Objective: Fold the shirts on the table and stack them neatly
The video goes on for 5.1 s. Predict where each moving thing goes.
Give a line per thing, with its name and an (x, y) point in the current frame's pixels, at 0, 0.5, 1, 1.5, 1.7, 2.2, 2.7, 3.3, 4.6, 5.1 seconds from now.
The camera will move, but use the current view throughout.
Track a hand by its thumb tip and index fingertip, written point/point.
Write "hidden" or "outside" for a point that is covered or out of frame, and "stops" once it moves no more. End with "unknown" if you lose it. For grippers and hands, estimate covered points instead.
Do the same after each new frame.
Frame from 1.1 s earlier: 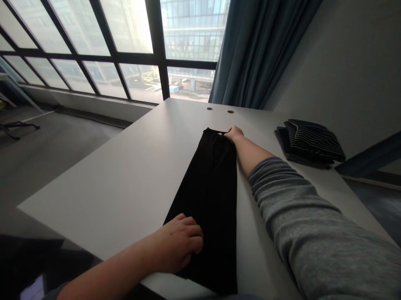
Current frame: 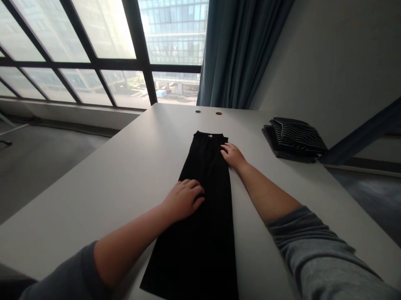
black shirt: (206, 183) (206, 183) (206, 183) (206, 183) (203, 186) (202, 184) (208, 200) (209, 190) (210, 196) (210, 196)
left hand: (203, 206)/(203, 203) (206, 173)/(203, 162) (200, 186)/(199, 170) (148, 276)/(166, 261) (156, 252)/(171, 244) (148, 248)/(168, 240) (149, 294)/(175, 288) (185, 201)/(184, 194) (185, 262)/(203, 249) (204, 230)/(211, 209)
right hand: (223, 148)/(222, 143) (215, 155)/(219, 147) (209, 171)/(211, 158) outside outside/(214, 289) (232, 275)/(213, 265) outside (237, 211)/(234, 209) (239, 273)/(224, 249) (228, 245)/(222, 216)

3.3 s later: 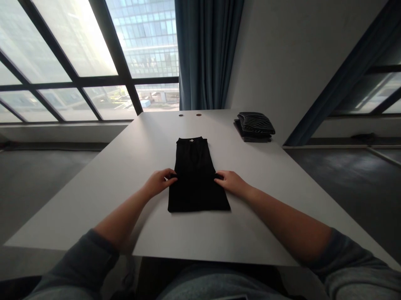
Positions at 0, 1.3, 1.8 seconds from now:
left hand: (176, 180)/(175, 177) (182, 220)/(194, 208) (194, 199)/(197, 183)
right hand: (215, 180)/(214, 180) (220, 218)/(208, 205) (212, 205)/(206, 187)

